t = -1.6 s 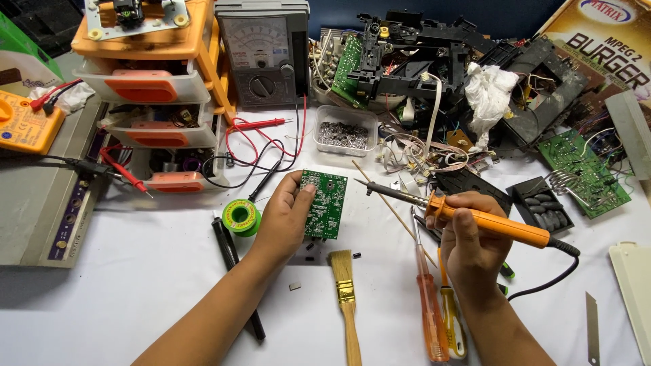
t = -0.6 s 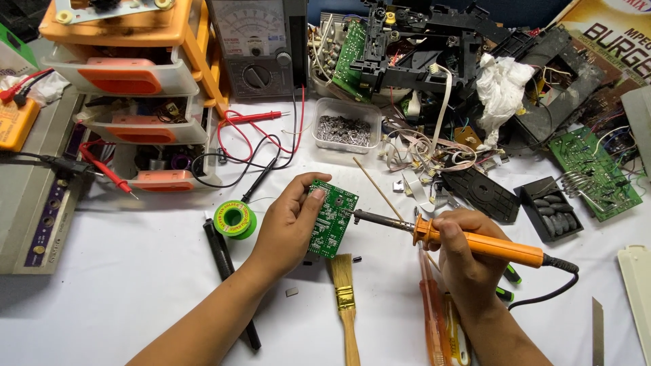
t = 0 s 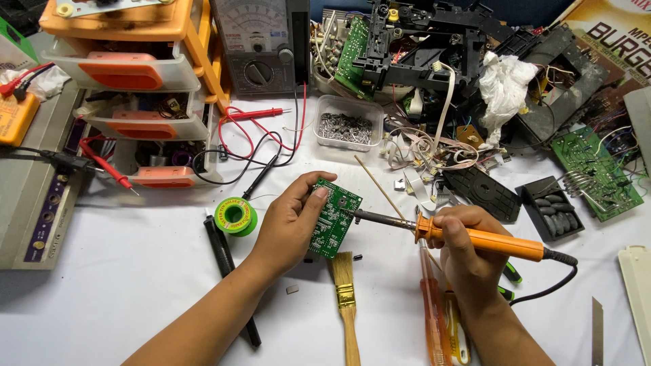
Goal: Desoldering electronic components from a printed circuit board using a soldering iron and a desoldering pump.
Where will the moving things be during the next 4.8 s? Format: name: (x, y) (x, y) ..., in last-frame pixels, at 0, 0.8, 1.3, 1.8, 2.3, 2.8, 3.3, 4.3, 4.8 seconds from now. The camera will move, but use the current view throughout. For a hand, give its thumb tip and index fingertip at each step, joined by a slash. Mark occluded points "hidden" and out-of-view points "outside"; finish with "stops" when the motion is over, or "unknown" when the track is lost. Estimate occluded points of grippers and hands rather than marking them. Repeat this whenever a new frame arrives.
orange soldering iron: (442, 233) (443, 235) (443, 234) (446, 233) (449, 231) (448, 231) (447, 233) (438, 238) (431, 245)
left hand: (323, 190)/(336, 182) (323, 194)/(336, 189) (324, 193)/(337, 191) (327, 196)/(341, 196) (327, 203)/(343, 195) (329, 201)/(344, 194) (324, 197)/(341, 189) (320, 190)/(333, 188) (316, 188)/(328, 184)
right hand: (448, 219)/(439, 226) (450, 223)/(439, 229) (450, 222)/(440, 229) (453, 220)/(442, 228) (458, 217)/(444, 227) (458, 216)/(445, 227) (459, 219)/(444, 229) (443, 226)/(435, 233) (434, 233)/(430, 243)

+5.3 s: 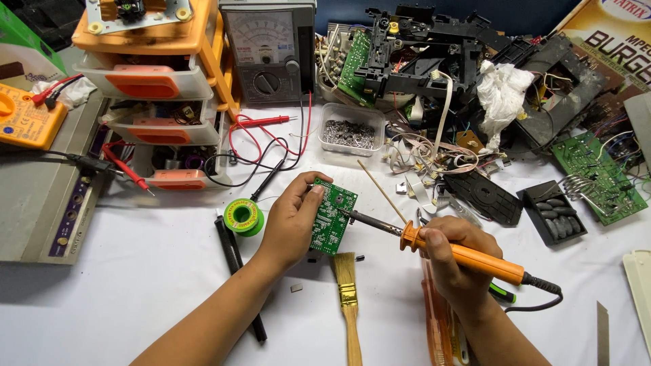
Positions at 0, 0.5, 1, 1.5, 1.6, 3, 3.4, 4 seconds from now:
small green circuit board: (331, 216) (329, 215) (330, 214) (332, 215) (332, 215) (328, 216) (320, 203) (312, 197)
orange soldering iron: (429, 243) (422, 243) (424, 244) (447, 234) (454, 230) (494, 227) outside outside
left hand: (318, 189)/(332, 185) (316, 187)/(329, 184) (316, 187)/(329, 184) (318, 188)/(330, 186) (318, 187)/(330, 184) (316, 186)/(327, 183) (306, 182)/(316, 171) (296, 177)/(304, 163)
right hand: (431, 231)/(429, 245) (425, 233)/(425, 249) (428, 234)/(426, 248) (460, 225)/(451, 231) (463, 221)/(455, 229) (514, 216)/(500, 224) outside outside

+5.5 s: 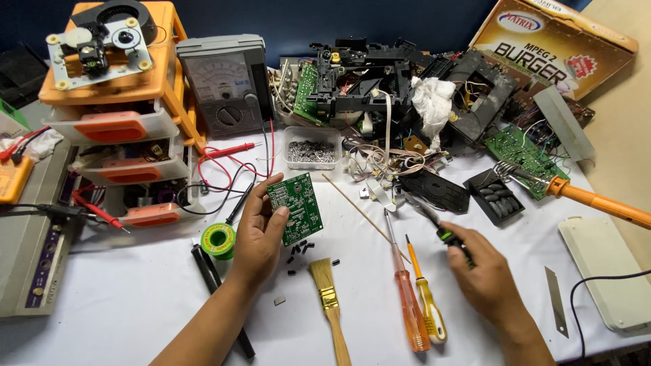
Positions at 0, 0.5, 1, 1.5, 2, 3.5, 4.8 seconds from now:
small green circuit board: (297, 207) (300, 206) (309, 202) (309, 203) (310, 206) stops
green and black needle-nose pliers: (445, 233) (398, 176) (374, 203) (372, 207) stops
left hand: (285, 210)/(282, 179) (293, 216)/(277, 175) (311, 226)/(301, 185) (314, 227)/(307, 189) (316, 227)/(312, 192) (315, 228)/(311, 193) (318, 231)/(316, 196)
right hand: (452, 249)/(443, 225) (401, 197)/(396, 170) (389, 206)/(367, 196) (385, 209)/(367, 199) (384, 211)/(367, 203) stops

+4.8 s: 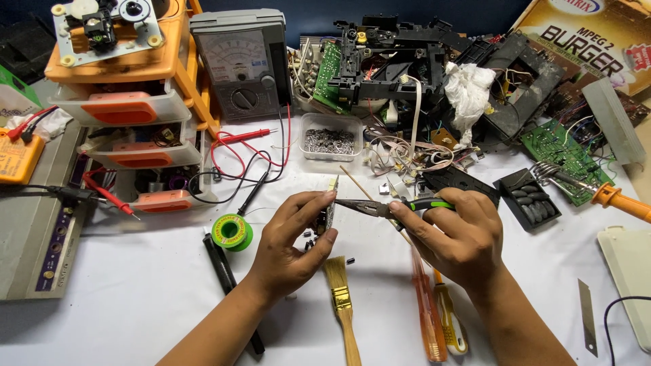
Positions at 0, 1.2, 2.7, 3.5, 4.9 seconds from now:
small green circuit board: (330, 207) (334, 208) (305, 204) (298, 205) (307, 216)
green and black needle-nose pliers: (395, 209) (400, 213) (474, 284) (486, 293) (486, 293)
left hand: (335, 232)/(334, 194) (337, 234)/(342, 200) (285, 196)/(295, 164) (285, 191)/(293, 163) (292, 196)/(303, 179)
right hand: (409, 212)/(393, 208) (411, 218)/(395, 213) (471, 285)/(484, 262) (567, 284)/(553, 291) outside

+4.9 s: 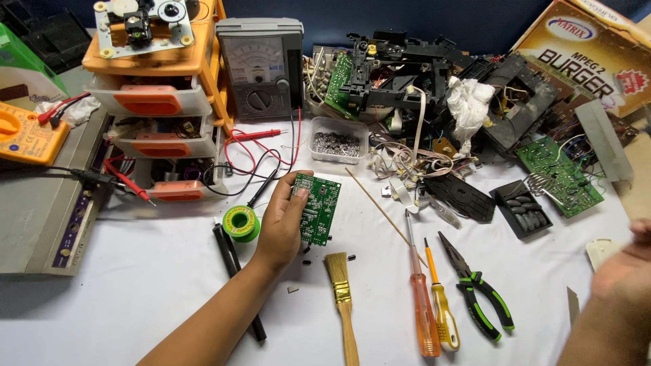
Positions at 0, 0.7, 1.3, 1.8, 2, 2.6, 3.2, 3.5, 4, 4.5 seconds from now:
small green circuit board: (316, 209) (326, 213) (329, 214) stops
orange soldering iron: hidden (455, 225) (428, 241) (425, 242) (425, 242) (419, 250) stops
left hand: (304, 190)/(314, 176) (312, 196)/(322, 183) (315, 196)/(325, 188) (316, 197)/(325, 187) (316, 197)/(326, 188) stops
right hand: outside/(647, 218) (451, 220)/(453, 213) (421, 240)/(426, 233) (418, 239)/(422, 235) (418, 240)/(422, 235) (409, 248)/(412, 247) (402, 253)/(406, 252) stops

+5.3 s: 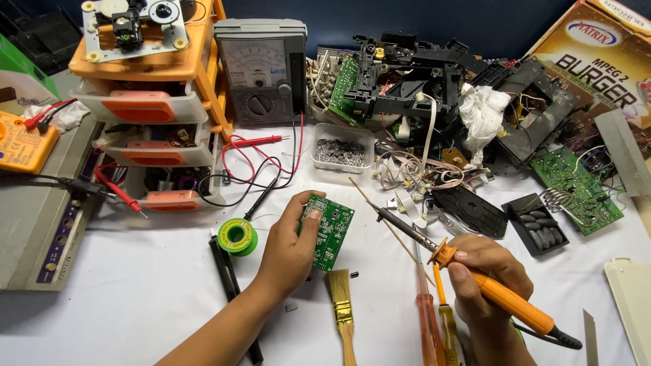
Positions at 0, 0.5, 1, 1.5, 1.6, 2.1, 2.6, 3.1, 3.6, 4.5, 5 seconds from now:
orange soldering iron: (463, 268) (448, 274) (431, 274) (424, 273) (424, 272) (423, 273) (423, 274) (422, 274) (424, 275) (431, 274) (425, 272)
right hand: (457, 265)/(461, 260) (439, 269)/(442, 263) (421, 270)/(425, 266) (414, 268)/(417, 264) (415, 267)/(417, 265) (414, 267)/(416, 265) (413, 268)/(416, 267) (412, 267)/(414, 267) (414, 268)/(419, 269) (423, 267)/(426, 265) (416, 266)/(419, 264)

